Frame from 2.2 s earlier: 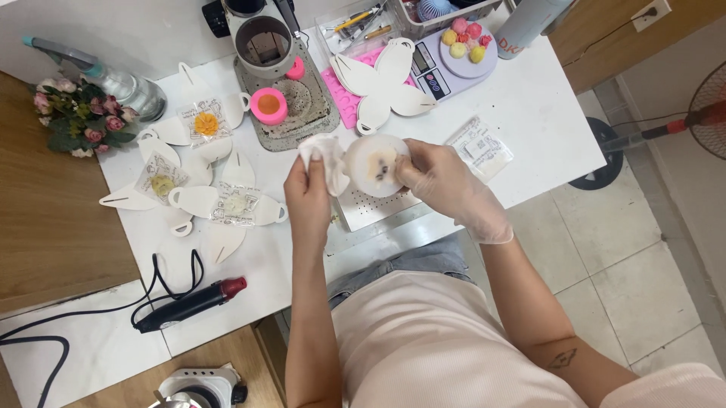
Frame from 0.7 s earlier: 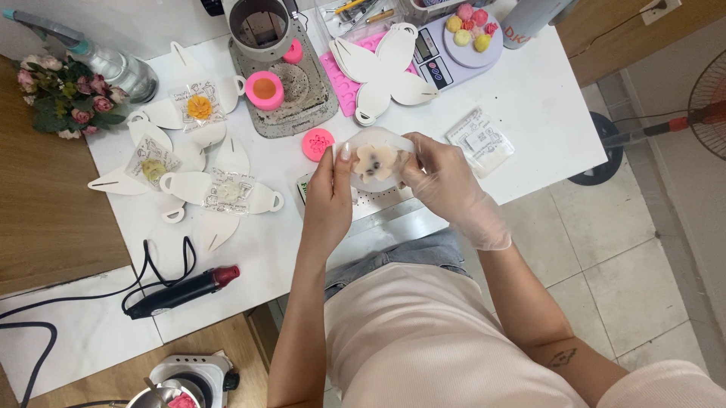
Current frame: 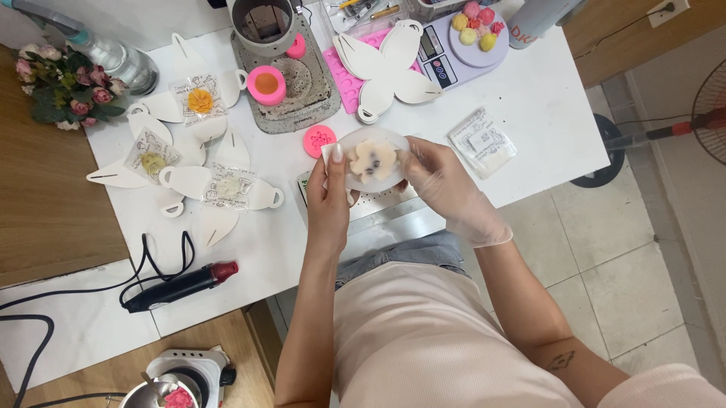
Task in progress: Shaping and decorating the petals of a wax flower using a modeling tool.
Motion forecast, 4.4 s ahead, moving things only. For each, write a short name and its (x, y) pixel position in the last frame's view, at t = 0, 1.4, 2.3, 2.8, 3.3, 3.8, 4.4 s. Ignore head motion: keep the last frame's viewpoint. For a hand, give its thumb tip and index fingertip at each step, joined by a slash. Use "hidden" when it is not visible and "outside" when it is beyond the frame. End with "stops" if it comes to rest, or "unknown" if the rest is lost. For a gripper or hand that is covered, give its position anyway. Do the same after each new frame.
translucent round silicone mold: (372, 160) (369, 164) (367, 161) (367, 158) (373, 156) (353, 149) (363, 154)
cream wax flower: (372, 161) (368, 165) (365, 162) (364, 159) (370, 162) (351, 149) (358, 159)
white paper tissue: (329, 155) (327, 162) (320, 165) (320, 164) (329, 159) (316, 166) (323, 165)
left hand: (333, 152)/(353, 145) (336, 152)/(345, 142) (320, 148)/(355, 149) (325, 148)/(354, 142) (331, 149)/(354, 146) (318, 140)/(349, 142) (325, 148)/(357, 146)
right hand: (399, 155)/(386, 151) (385, 139)/(384, 148) (395, 135)/(379, 142) (403, 130)/(376, 145) (398, 127)/(389, 136) (384, 141)/(382, 136) (387, 139)/(383, 146)

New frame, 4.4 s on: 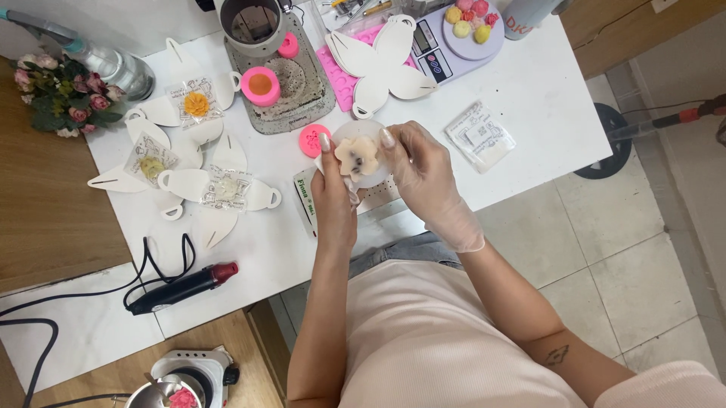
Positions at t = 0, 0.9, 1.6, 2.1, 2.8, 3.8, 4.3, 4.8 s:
cream wax flower: (356, 158) (357, 164) (367, 140) (359, 155) (343, 171) (372, 156) (377, 155) (401, 141)
white paper tissue: (321, 164) (314, 158) (321, 157) (317, 157) (308, 169) (337, 162) (343, 163) (324, 165)
left hand: (323, 146)/(355, 144) (323, 141)/(345, 157) (330, 144)/(355, 158) (319, 149)/(351, 147) (309, 162)/(339, 147) (352, 150)/(347, 169) (358, 153)/(345, 166) (336, 155)/(334, 174)
right hand: (384, 138)/(381, 144) (389, 141)/(378, 150) (391, 125)/(374, 140) (382, 136)/(379, 151) (383, 147)/(373, 153) (374, 173)/(368, 132) (376, 172)/(370, 134) (423, 138)/(394, 114)

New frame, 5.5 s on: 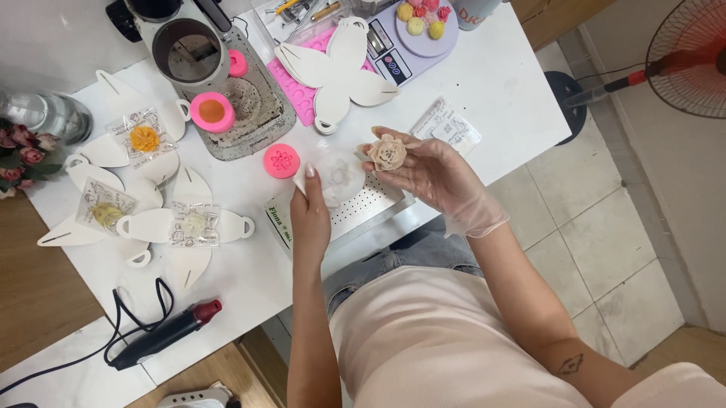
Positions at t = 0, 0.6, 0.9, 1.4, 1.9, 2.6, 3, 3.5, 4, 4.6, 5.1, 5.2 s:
translucent round silicone mold: (338, 177) (355, 195) stops
cream wax flower: (387, 152) (379, 163) (375, 180) (376, 192) (387, 214) (358, 204) (363, 207) (370, 210) (372, 206) (381, 204) (389, 195) (391, 194)
white paper tissue: (301, 179) (328, 196) (311, 215) (344, 227) (353, 233) (328, 230) (334, 226) (340, 223) (352, 234) (352, 230) (340, 218) (338, 217)
left hand: (310, 169)/(324, 171) (335, 195)/(318, 169) (320, 198)/(324, 199) (378, 218)/(353, 186) (400, 224)/(351, 178) (359, 206)/(344, 189) (362, 204)/(355, 190) (359, 200)/(359, 195) (338, 201)/(363, 196) (303, 206)/(357, 187) (329, 212)/(346, 179) (322, 211)/(346, 179)
right hand: (413, 148)/(376, 132) (403, 150)/(367, 139) (402, 160)/(364, 151) (403, 179)/(366, 165) (415, 203)/(375, 189) (399, 199)/(378, 186) (402, 197)/(381, 188) (399, 193)/(382, 178) (368, 232)/(362, 188) (390, 210)/(368, 192) (395, 201)/(375, 179) (396, 201)/(376, 181)

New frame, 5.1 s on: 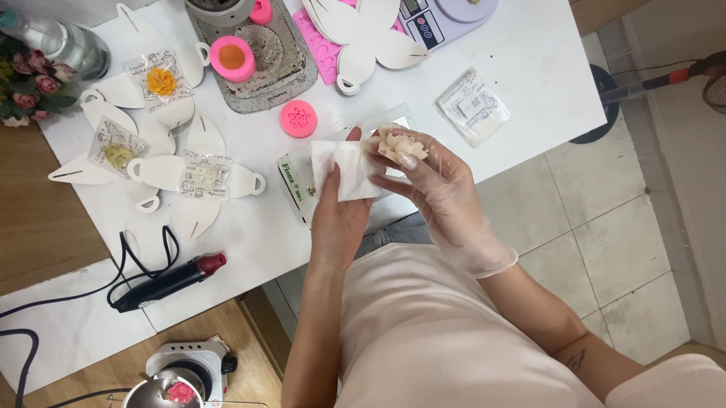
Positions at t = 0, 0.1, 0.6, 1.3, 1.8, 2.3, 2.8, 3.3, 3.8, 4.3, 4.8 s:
cream wax flower: (400, 147) (403, 148) (376, 166) (386, 175) (387, 175) (370, 173) (290, 158) (272, 61) (281, 65) (292, 88) (287, 81)
white paper tissue: (346, 170) (345, 169) (352, 172) (372, 171) (370, 169) (364, 169) (286, 160) (265, 65) (272, 67) (285, 88) (281, 77)
left hand: (336, 163)/(356, 132) (328, 162)/(356, 132) (337, 171)/(361, 157) (400, 200)/(398, 172) (401, 198)/(400, 169) (384, 195)/(378, 164) (283, 161)/(292, 152) (235, 84)/(259, 62) (248, 69)/(278, 65) (263, 91)/(285, 86) (251, 77)/(277, 71)
right hand: (406, 153)/(387, 131) (407, 153)/(388, 133) (369, 198)/(373, 142) (403, 175)/(402, 145) (401, 172)/(401, 144) (424, 121)/(415, 107) outside outside outside outside outside

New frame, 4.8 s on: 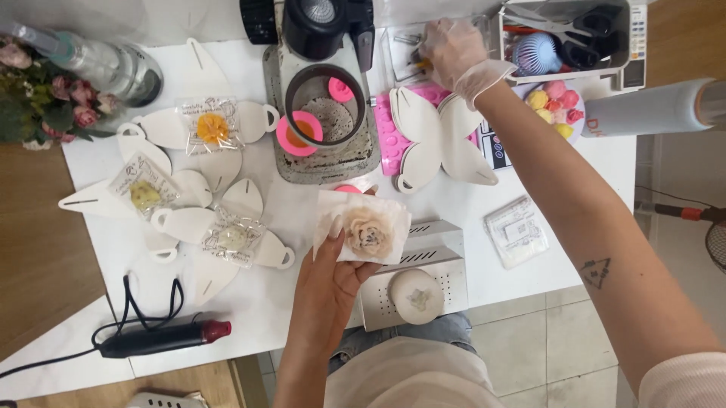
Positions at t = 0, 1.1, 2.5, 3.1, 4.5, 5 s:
cream wax flower: (368, 233) (385, 285) (444, 396) (444, 375) (449, 394) (442, 385)
white paper tissue: (362, 227) (378, 288) (439, 398) (438, 379) (446, 395) (439, 386)
left hand: (334, 231)/(354, 207) (371, 295)/(392, 259) outside/(460, 343) (440, 403)/(454, 341) outside/(460, 345) outside/(447, 336)
right hand: (435, 63)/(428, 52) (559, 395)/(539, 357) outside outside outside outside

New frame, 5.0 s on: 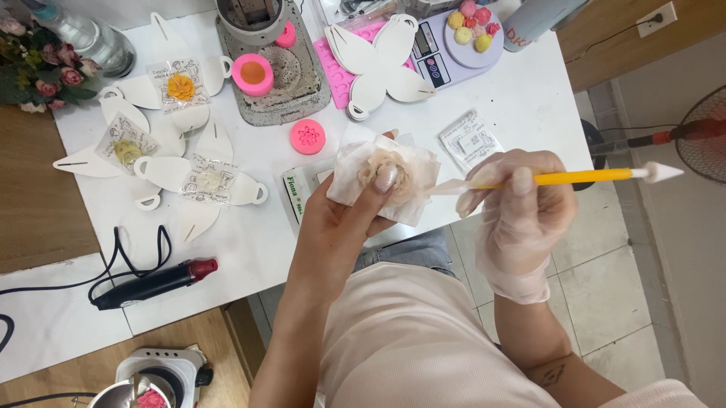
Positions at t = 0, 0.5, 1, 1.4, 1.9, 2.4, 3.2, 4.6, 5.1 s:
cream wax flower: (385, 173) (393, 180) (394, 182) (393, 182) (389, 185) (404, 198) (416, 224) stops
white paper tissue: (382, 176) (391, 181) (393, 182) (391, 182) (387, 185) (397, 192) (406, 213) (414, 208) (417, 214)
yellow modeling tool with white tips: (561, 178) (551, 227) (551, 221) (563, 228) (545, 239) (596, 219) (590, 222) (568, 195) (561, 186)
left hand: (382, 177)/(387, 145) (401, 195)/(394, 145) (403, 199)/(395, 156) (398, 195)/(392, 153) (387, 196)/(384, 164) (421, 228)/(402, 159) (431, 250)/(420, 182) (423, 244)/(420, 203) (420, 245)/(424, 203)
right hand: (521, 175)/(498, 183) (502, 198)/(509, 194) (504, 196)/(497, 193) (522, 201)/(515, 203) (506, 208)/(502, 202) (560, 200)/(550, 201) (538, 207)/(531, 210) (508, 192)/(501, 204) (510, 182)/(501, 191)

